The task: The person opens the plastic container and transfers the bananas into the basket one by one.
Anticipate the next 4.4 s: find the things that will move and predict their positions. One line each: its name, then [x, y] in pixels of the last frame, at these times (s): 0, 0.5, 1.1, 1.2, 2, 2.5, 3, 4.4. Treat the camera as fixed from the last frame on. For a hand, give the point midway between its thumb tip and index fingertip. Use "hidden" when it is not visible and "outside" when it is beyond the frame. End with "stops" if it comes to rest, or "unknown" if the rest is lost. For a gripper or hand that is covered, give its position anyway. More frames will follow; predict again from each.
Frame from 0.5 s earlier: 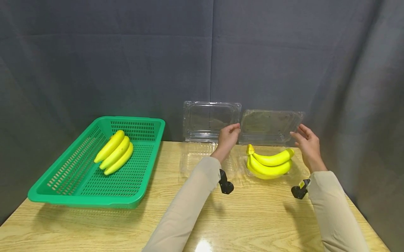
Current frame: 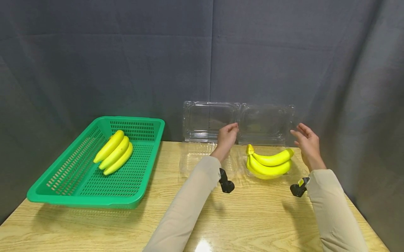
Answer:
left hand: [237, 126] [237, 126] [239, 127] [239, 127] [248, 136] [250, 142] [251, 143] [253, 147]
right hand: [292, 126] [293, 125] [293, 125] [293, 126] [295, 140] [297, 153] [296, 159] [291, 164]

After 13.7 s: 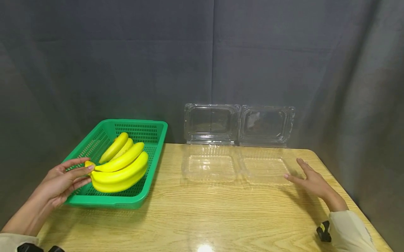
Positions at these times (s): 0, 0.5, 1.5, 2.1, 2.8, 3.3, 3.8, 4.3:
bunch of yellow bananas: [120, 172] [123, 176] stops
left hand: [99, 160] [105, 164] [106, 169] [105, 171] [106, 174] [106, 174] [104, 171] unknown

